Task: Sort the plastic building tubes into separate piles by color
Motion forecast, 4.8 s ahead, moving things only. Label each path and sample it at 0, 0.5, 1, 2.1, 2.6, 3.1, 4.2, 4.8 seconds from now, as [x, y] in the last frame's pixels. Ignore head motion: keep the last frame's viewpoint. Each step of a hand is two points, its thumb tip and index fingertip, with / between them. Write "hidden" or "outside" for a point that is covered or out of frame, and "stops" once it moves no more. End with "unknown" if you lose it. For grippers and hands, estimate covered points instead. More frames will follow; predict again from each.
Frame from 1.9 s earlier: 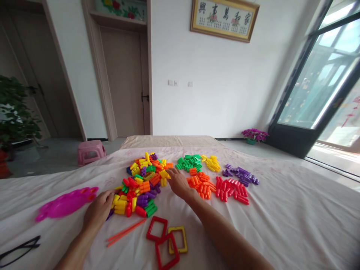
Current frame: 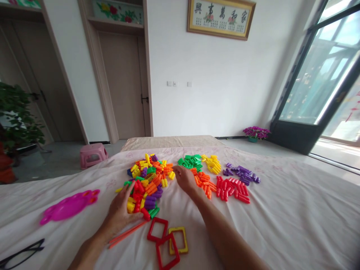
small yellow square frame: hidden hidden [121, 189] [133, 185] [114, 193] stops
yellow tube block: hidden hidden hidden hidden [153, 184] [157, 175] hidden hidden
left hand: [142, 211]/[133, 183] [129, 189]/[130, 182] [119, 191]/[122, 187] [129, 183]/[131, 179] [110, 192]/[110, 184] [113, 193]/[115, 187] [115, 193]/[118, 189] [115, 193]/[118, 189]
right hand: [177, 171]/[172, 169] [163, 180]/[155, 173] [156, 180]/[150, 177] [146, 178]/[143, 174] [158, 187]/[152, 182] [161, 174]/[157, 171] [175, 174]/[169, 172] [175, 181]/[175, 180]

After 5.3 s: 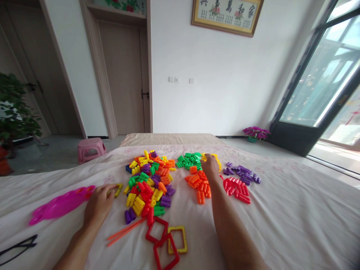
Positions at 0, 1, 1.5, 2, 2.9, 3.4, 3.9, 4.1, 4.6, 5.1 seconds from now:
yellow tube block: [169, 178] [169, 176] [171, 174] [149, 184] [154, 181] [204, 157] hidden hidden hidden hidden
orange tube block: [165, 180] [165, 180] [164, 176] [141, 187] [142, 186] [137, 186] [138, 186] [140, 186] [183, 168] hidden
left hand: [113, 190]/[116, 186] [113, 190]/[116, 186] [113, 189]/[116, 184] [134, 189]/[135, 182] [137, 188]/[138, 185] [134, 188]/[134, 184] [135, 187]/[135, 184] [137, 189]/[137, 185] [113, 186]/[115, 181] [117, 190]/[119, 185]
right hand: [202, 160]/[204, 156] [171, 179]/[168, 172] [174, 176]/[171, 172] [150, 186]/[144, 185] [153, 182]/[150, 183] [205, 160]/[204, 157] [166, 170]/[163, 168] [145, 188]/[145, 187] [187, 168]/[187, 171] [171, 175]/[166, 172]

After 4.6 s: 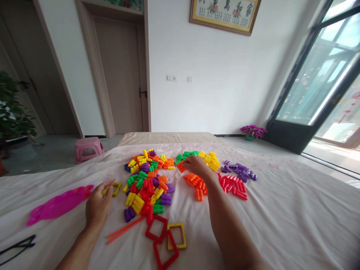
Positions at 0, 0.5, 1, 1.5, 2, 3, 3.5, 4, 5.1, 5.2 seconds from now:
orange tube block: [163, 179] [163, 179] [168, 171] [192, 167] hidden hidden hidden hidden hidden hidden
purple tube block: hidden hidden [170, 188] [170, 188] [170, 188] [222, 153] hidden hidden hidden hidden
purple tube block: hidden hidden hidden hidden hidden hidden [160, 178] [159, 178] [145, 183] [146, 183]
purple tube block: hidden hidden hidden hidden hidden hidden [155, 181] [155, 181] [137, 187] [138, 186]
left hand: [113, 185]/[115, 180] [116, 189]/[118, 184] [116, 189]/[118, 184] [116, 189]/[119, 185] [116, 190]/[119, 185] [117, 190]/[119, 185] [117, 190]/[119, 185] [117, 190]/[120, 185] [134, 185]/[135, 184] [134, 185]/[134, 183]
right hand: [186, 166]/[186, 170] [170, 174]/[165, 170] [169, 173]/[167, 172] [194, 169]/[192, 168] [172, 189]/[167, 181] [214, 154]/[216, 155] [187, 159]/[186, 155] [162, 180]/[162, 180] [151, 184]/[146, 180] [153, 182]/[147, 179]

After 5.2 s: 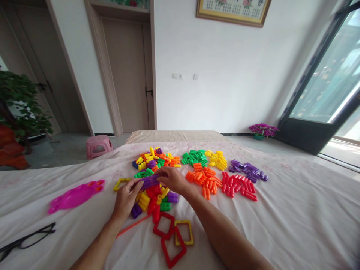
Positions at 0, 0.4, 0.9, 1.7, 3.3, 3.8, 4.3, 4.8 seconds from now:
purple tube block: [154, 180] [167, 168] [153, 181] [165, 177] stops
left hand: [142, 182]/[142, 180] [139, 181]/[140, 179] [143, 183]/[144, 178] [118, 179]/[117, 173] unknown
right hand: [160, 180]/[155, 177] [170, 164]/[168, 165] unknown

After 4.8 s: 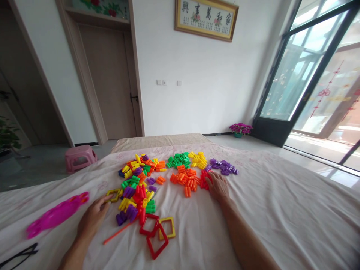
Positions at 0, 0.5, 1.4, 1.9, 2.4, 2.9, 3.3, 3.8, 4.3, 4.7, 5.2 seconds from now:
orange tube block: [161, 180] [161, 180] [165, 176] [174, 178] hidden hidden hidden hidden hidden hidden hidden
purple tube block: [152, 188] [152, 188] [152, 188] [152, 188] [152, 188] [153, 187] [183, 164] [209, 166] hidden hidden hidden
right hand: [207, 178]/[207, 173] [208, 176]/[205, 171] [167, 179]/[165, 175] [186, 172]/[184, 168] [156, 188]/[154, 187] [156, 188]/[156, 189] [184, 167]/[185, 169] [213, 167]/[213, 165] unknown

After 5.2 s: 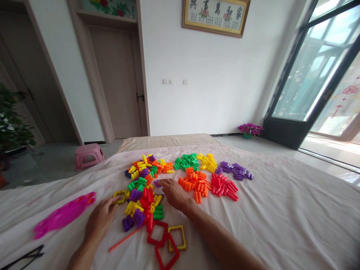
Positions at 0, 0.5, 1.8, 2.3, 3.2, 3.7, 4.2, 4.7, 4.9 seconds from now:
yellow tube block: [157, 200] [157, 200] [157, 200] [161, 191] [205, 165] [204, 166] hidden hidden hidden
pile of purple tube blocks: [235, 171] [235, 171] [235, 171] [235, 171] [235, 171] [235, 171] [241, 172] stops
right hand: [163, 190]/[156, 183] [164, 181]/[163, 180] [167, 193]/[163, 189] [164, 194]/[163, 193] [208, 165]/[207, 164] [209, 167]/[207, 163] [220, 168]/[219, 164] [221, 171]/[221, 167] [226, 170]/[226, 164]

